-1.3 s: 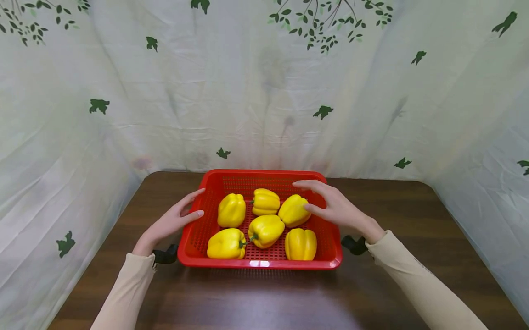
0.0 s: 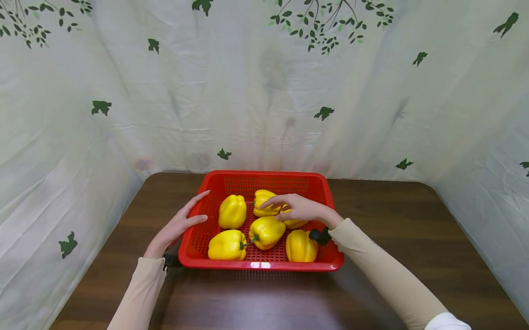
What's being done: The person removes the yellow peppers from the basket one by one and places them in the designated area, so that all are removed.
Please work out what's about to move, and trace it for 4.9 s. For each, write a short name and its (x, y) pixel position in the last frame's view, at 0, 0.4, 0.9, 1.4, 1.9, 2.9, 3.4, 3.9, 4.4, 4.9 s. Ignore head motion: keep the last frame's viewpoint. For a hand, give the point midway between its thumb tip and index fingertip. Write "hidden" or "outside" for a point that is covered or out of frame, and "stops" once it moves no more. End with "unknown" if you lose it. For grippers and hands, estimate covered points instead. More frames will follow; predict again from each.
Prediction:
yellow bell pepper: (267, 233) (267, 233) (265, 237) (265, 240) (267, 232) (277, 215) (290, 205) (307, 198) (322, 193) (338, 190)
right hand: (261, 214) (257, 224) (254, 228) (253, 232) (255, 224) (268, 206) (283, 195) (301, 188) (318, 182) (335, 180)

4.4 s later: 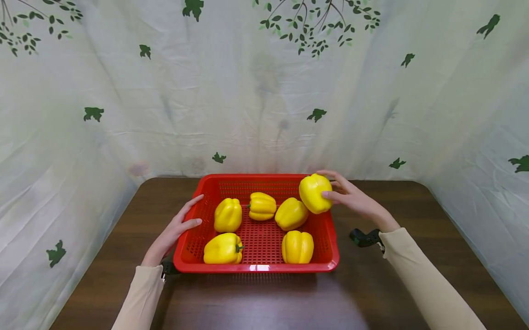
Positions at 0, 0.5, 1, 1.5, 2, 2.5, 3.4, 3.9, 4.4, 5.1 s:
yellow bell pepper: (316, 193) (331, 190) (342, 192) (347, 199) (348, 204) (346, 209) stops
right hand: (312, 183) (329, 181) (341, 183) (345, 190) (345, 195) (342, 200) (349, 189) (338, 185) (320, 190) (300, 204)

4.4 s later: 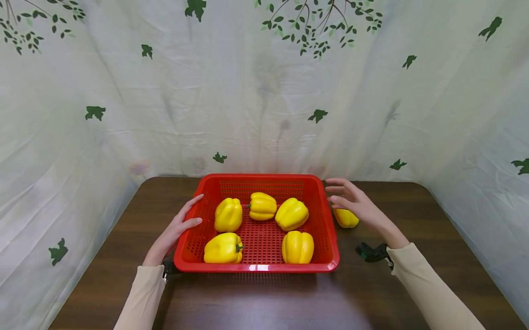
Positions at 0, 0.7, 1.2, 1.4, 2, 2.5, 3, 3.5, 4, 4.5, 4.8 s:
yellow bell pepper: (298, 247) (298, 247) (298, 247) (298, 247) (298, 247) (299, 248) (299, 248) (295, 247) (289, 236) (292, 224) (299, 218)
right hand: (321, 191) (301, 205) (290, 217) (286, 225) (283, 231) (282, 241) (286, 246) (285, 243) (282, 229) (289, 217) (298, 209)

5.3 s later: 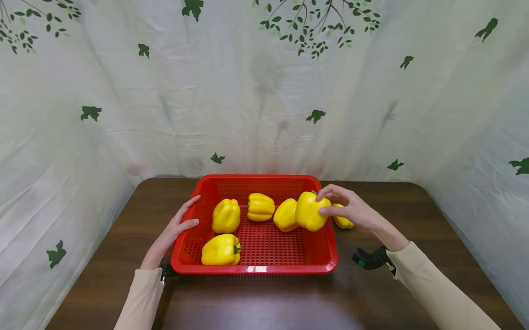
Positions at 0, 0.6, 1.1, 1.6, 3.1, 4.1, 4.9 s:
yellow bell pepper: (312, 211) (329, 208) (341, 205) (354, 203) (375, 210) stops
right hand: (311, 205) (327, 198) (340, 193) (352, 191) (373, 199) (367, 201) (367, 200)

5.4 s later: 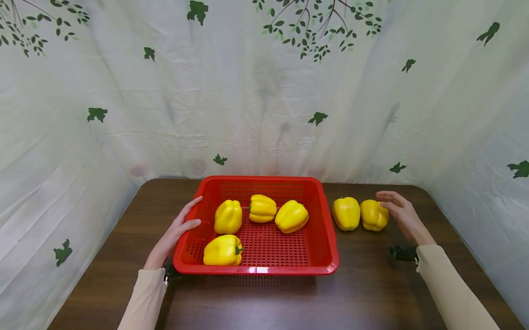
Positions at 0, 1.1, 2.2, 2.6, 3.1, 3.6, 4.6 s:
right hand: (370, 197) (327, 188) (292, 196) (287, 201) (285, 204) (285, 206) (280, 204)

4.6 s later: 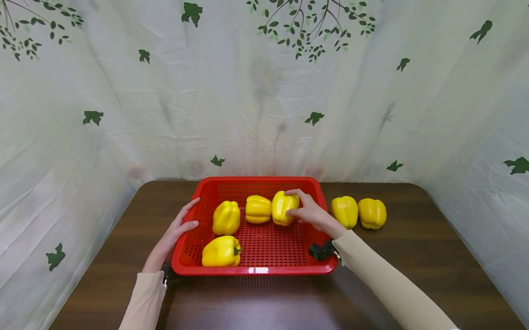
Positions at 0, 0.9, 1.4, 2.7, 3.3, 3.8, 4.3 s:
yellow bell pepper: (285, 208) (292, 199) (299, 198) (346, 198) (368, 201) (386, 202) (398, 204)
right hand: (278, 204) (287, 193) (296, 189) (345, 190) (367, 192) (385, 193) (397, 195)

